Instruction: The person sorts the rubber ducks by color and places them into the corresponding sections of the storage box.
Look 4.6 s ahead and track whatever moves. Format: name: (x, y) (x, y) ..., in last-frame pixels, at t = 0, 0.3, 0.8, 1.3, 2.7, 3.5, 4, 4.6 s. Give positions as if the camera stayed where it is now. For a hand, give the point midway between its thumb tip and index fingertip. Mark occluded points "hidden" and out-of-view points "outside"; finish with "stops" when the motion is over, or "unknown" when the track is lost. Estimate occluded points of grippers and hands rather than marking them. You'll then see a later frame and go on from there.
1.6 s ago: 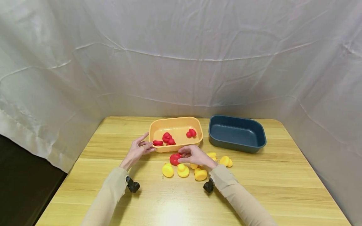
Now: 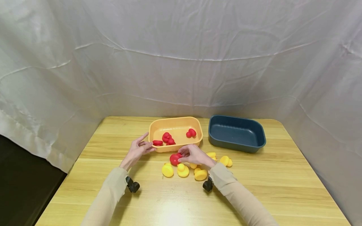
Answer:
red rubber duck: (175, 159) (176, 159) (177, 155) (179, 148) (184, 133) (182, 140) stops
right hand: (179, 157) (180, 156) (181, 154) (183, 147) (187, 132) (188, 132) (188, 133) (193, 133)

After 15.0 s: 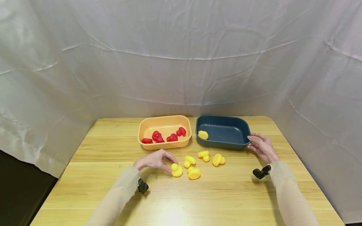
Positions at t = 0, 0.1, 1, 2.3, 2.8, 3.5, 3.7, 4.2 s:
yellow rubber duck: (177, 170) (177, 170) (177, 169) (182, 155) (189, 144) (197, 132) (200, 130) (207, 128)
left hand: (176, 168) (176, 168) (177, 168) (182, 154) (188, 144) (198, 131) (200, 130) (207, 128)

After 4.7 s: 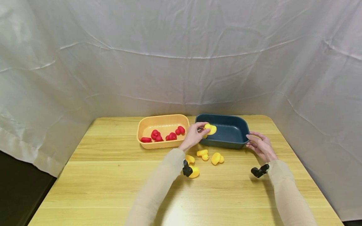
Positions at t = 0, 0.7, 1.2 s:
yellow rubber duck: (210, 129) (220, 134) (220, 134)

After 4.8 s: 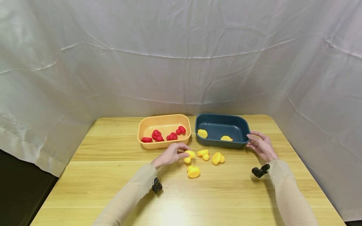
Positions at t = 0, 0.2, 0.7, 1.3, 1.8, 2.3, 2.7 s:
yellow rubber duck: (189, 156) (189, 154) (190, 148) (192, 141) (195, 136) (200, 133) (204, 130)
left hand: (191, 153) (191, 151) (191, 145) (192, 137) (195, 133) (199, 129) (204, 127)

